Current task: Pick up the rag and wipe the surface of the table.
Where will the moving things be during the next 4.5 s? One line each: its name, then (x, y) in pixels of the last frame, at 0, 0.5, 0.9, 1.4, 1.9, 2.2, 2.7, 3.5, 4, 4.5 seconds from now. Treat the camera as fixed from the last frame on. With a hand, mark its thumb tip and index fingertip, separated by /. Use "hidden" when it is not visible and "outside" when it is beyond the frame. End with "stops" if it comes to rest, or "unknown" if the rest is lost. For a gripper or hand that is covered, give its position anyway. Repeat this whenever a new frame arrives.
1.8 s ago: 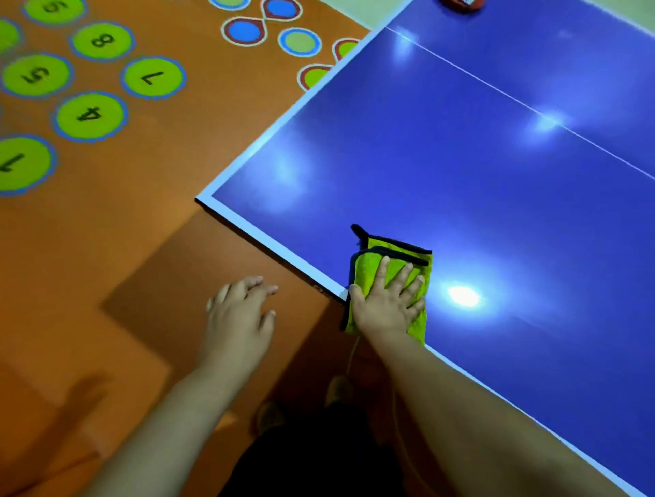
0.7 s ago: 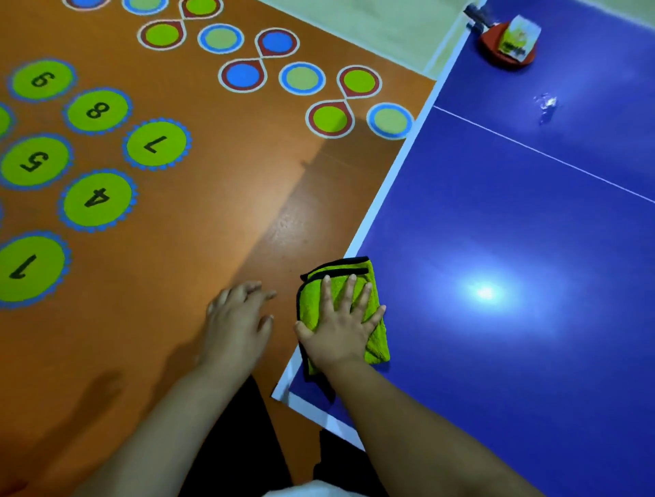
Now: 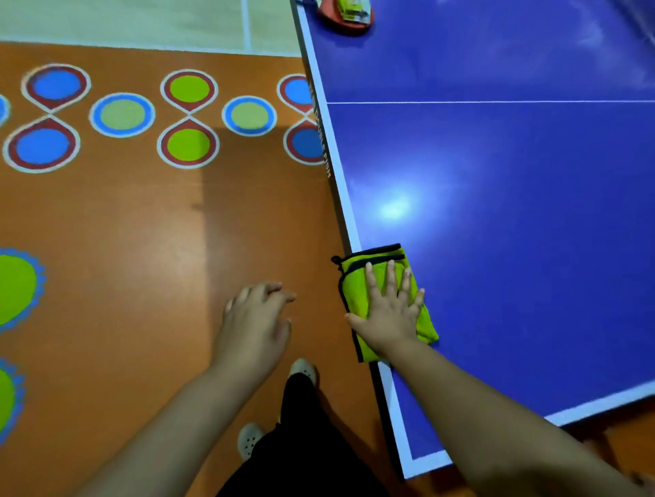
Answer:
green rag with black trim: (386, 302) (361, 202) (346, 140) (358, 94) (409, 154) (441, 244) (458, 402) (325, 50) outside outside
left hand: (288, 312)/(296, 285) (286, 202)/(296, 185) (292, 125)/(301, 112) (310, 66)/(321, 68) (344, 109)/(353, 112) (363, 182)/(378, 179) (414, 266)/(433, 266) outside outside outside
right hand: (346, 312)/(370, 260) (325, 208)/(354, 166) (315, 146)/(342, 107) (337, 84)/(361, 69) (398, 137)/(424, 131) (430, 224)/(461, 222) (455, 376)/(489, 390) (320, 53)/(338, 28) outside outside

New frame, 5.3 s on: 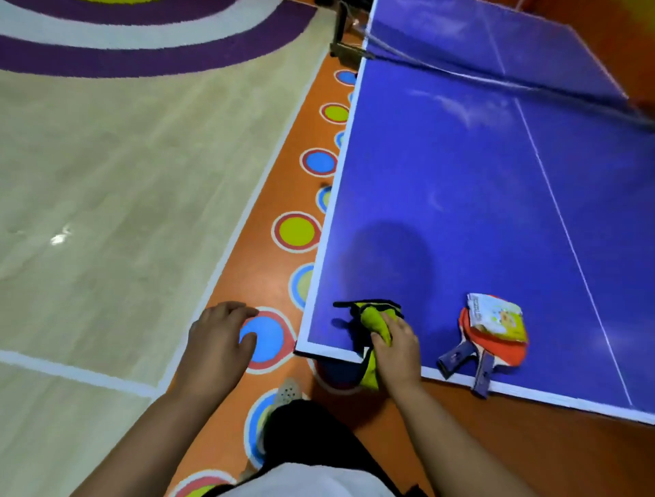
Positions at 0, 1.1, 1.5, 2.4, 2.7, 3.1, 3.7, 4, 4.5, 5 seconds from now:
green rag with black trim: (378, 336) (380, 317) (322, 289) (419, 306) (408, 290) (352, 257) (417, 248) (471, 258) (551, 300) (574, 299)
left hand: (248, 337)/(251, 319) (317, 209)/(334, 207) (321, 200)/(335, 210) (393, 208)/(396, 222) (390, 210)/(397, 221) (371, 178)/(379, 187) (412, 175)/(417, 188) (466, 202)/(481, 209) (497, 232)/(526, 231) (497, 232)/(525, 232)
right hand: (374, 334)/(383, 314) (368, 293)/(402, 297) (318, 266)/(350, 291) (424, 286)/(452, 309) (405, 268)/(429, 285) (355, 238)/(373, 261) (432, 236)/(443, 261) (484, 246)/(500, 269) (567, 287)/(579, 315) (568, 282)/(596, 289)

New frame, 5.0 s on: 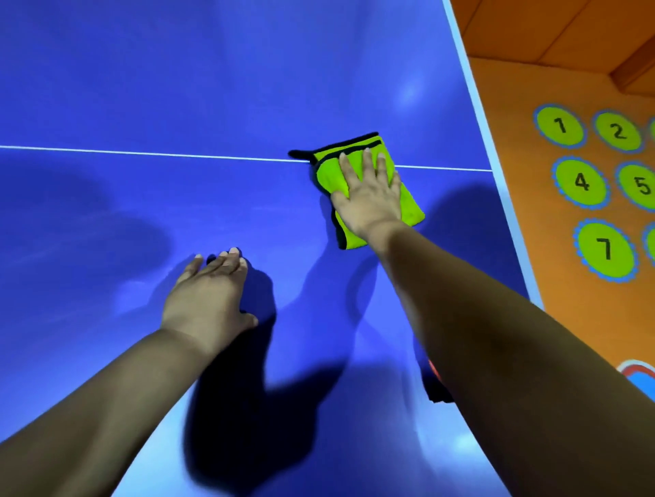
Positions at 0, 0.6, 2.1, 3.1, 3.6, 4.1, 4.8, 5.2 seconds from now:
green rag with black trim: (365, 190) (486, 231) (335, 379) outside (278, 432) (289, 205) (213, 384) outside
left hand: (258, 308)/(248, 246) (259, 307)/(248, 248) (227, 403)/(209, 345) outside (64, 463)/(10, 379) (70, 396)/(36, 314) (48, 409)/(8, 339) outside
right hand: (337, 190)/(344, 152) (460, 222)/(484, 193) (301, 402)/(293, 341) outside (227, 400)/(298, 373) (249, 190)/(297, 166) (182, 418)/(172, 348) outside

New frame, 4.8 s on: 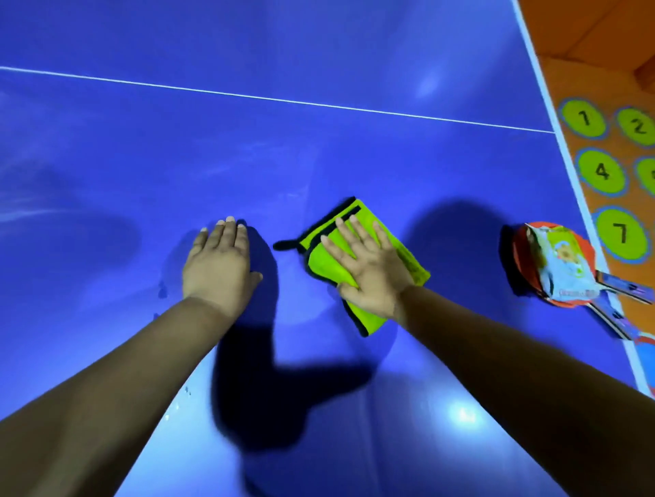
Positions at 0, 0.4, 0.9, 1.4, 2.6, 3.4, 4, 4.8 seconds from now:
green rag with black trim: (362, 265) (372, 451) outside (316, 294) (270, 207) outside (198, 333) (230, 119)
left hand: (262, 266)/(240, 213) (227, 401)/(202, 338) (150, 458)/(127, 389) (187, 278)/(150, 222) (186, 251)/(164, 195) (15, 452)/(0, 379) (57, 320)/(37, 255) (69, 266)/(75, 220)
right hand: (342, 287)/(326, 242) (338, 481)/(337, 405) (279, 487)/(339, 454) (288, 266)/(340, 256) (248, 228)/(238, 188) outside/(205, 465) (173, 300)/(231, 296) (198, 105)/(235, 86)

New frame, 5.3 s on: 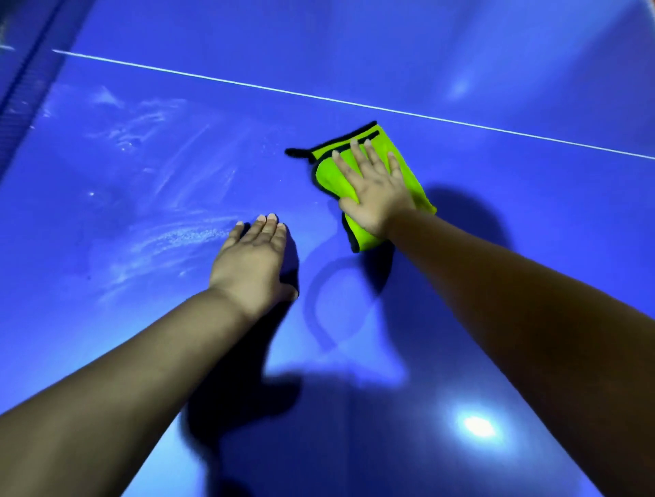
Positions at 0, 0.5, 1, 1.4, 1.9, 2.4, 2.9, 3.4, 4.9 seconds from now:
green rag with black trim: (370, 185) (340, 415) outside (285, 476) (308, 250) (320, 125) (263, 177) (199, 410) (221, 139)
left hand: (298, 283)/(284, 211) (183, 438)/(184, 382) outside (114, 451)/(96, 368) (161, 291)/(123, 200) (174, 288)/(149, 187) (172, 288)/(138, 187) (67, 375)/(27, 281) (19, 229)/(22, 203)
right hand: (341, 201)/(335, 155) (301, 436)/(300, 369) outside (235, 441)/(310, 407) (271, 227)/(321, 205) (284, 115)/(320, 90) (229, 198)/(228, 152) (157, 437)/(162, 359) (185, 118)/(236, 111)

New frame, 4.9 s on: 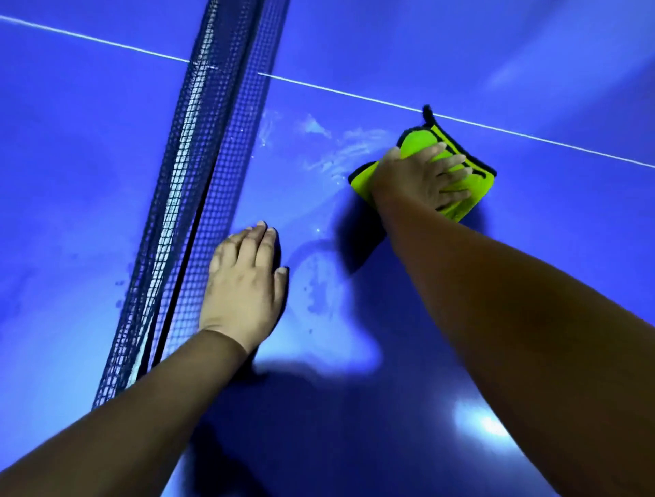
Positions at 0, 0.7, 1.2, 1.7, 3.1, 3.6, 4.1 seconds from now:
green rag with black trim: (426, 176) (362, 142) (338, 317) outside (299, 108) (264, 135) (224, 333)
table tennis net: (192, 169) (192, 169) (190, 186) (169, 228) (199, 142) (186, 137) (163, 195)
left hand: (280, 269)/(264, 238) (281, 262)/(266, 233) (221, 330)/(222, 326) (102, 496)/(121, 428) (160, 314)/(178, 212) (169, 306)/(178, 210) (66, 435)/(68, 402)
right hand: (396, 154)/(444, 149) (337, 159)/(321, 113) (315, 347)/(293, 292) outside/(282, 481) (262, 93)/(302, 69) (235, 151)/(215, 101) (195, 373)/(163, 309)

